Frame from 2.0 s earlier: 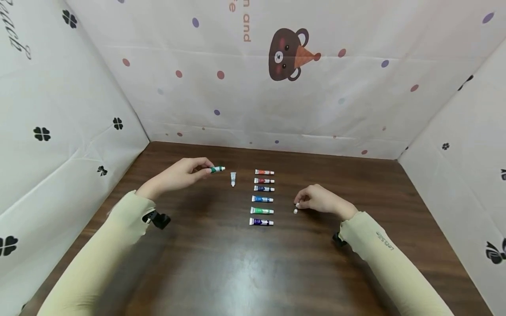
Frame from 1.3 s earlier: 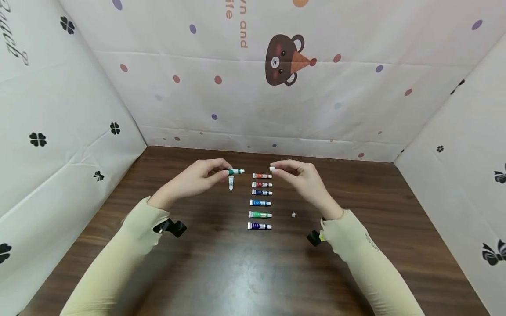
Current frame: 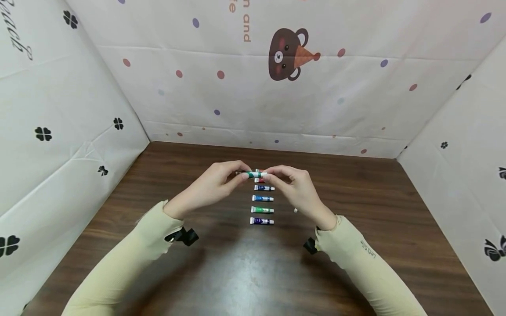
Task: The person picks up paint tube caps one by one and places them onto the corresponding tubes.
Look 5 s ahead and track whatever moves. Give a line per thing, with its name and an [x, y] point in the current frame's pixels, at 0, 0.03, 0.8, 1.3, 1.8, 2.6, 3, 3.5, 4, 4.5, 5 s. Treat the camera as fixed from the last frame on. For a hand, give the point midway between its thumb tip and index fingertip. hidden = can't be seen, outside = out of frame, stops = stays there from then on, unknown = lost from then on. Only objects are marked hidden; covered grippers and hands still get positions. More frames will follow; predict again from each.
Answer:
dark green paint tube: [253, 175] [253, 175] [256, 173] [260, 176] [257, 173] [266, 161] [268, 144] [266, 149] [266, 158] [265, 163] [265, 164]
small white cap: [264, 175] [264, 175] [266, 172] [270, 176] [269, 174] [276, 161] [277, 144] [275, 150] [275, 159] [273, 163] [274, 164]
left hand: [251, 177] [252, 177] [254, 175] [258, 178] [254, 175] [262, 162] [266, 143] [261, 146] [261, 156] [260, 160] [259, 160]
right hand: [266, 177] [266, 177] [268, 175] [273, 182] [272, 181] [277, 165] [278, 146] [276, 152] [276, 161] [276, 165] [278, 165]

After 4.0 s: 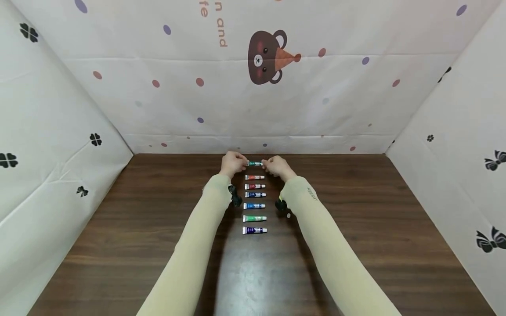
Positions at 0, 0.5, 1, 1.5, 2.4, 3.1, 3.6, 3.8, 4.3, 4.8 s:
white paint tube: [222, 188] [222, 188] [222, 188] [222, 188] [222, 188] [223, 188] [221, 188] [220, 188] [226, 173] [231, 153]
left hand: [248, 161] [247, 166] [247, 166] [244, 163] [225, 174] [224, 189] [222, 190] [221, 189] [227, 174] [232, 153]
right hand: [264, 165] [264, 170] [266, 169] [269, 168] [288, 172] [294, 207] [294, 212] [293, 213] [289, 218] [290, 218]

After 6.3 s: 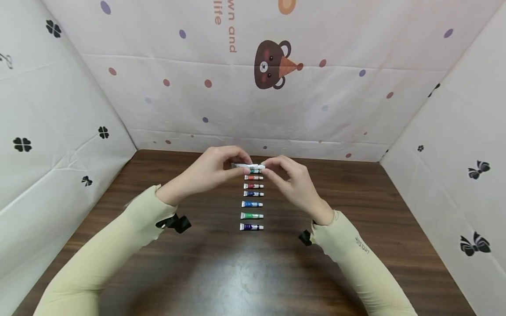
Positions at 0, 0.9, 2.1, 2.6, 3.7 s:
white paint tube: [248, 167] [255, 175] [256, 172] [255, 145] [253, 166]
small white cap: [262, 167] [268, 176] [268, 173] [265, 146] [260, 165]
left hand: [251, 170] [258, 177] [263, 174] [251, 144] [247, 163]
right hand: [264, 170] [270, 175] [276, 176] [267, 150] [264, 168]

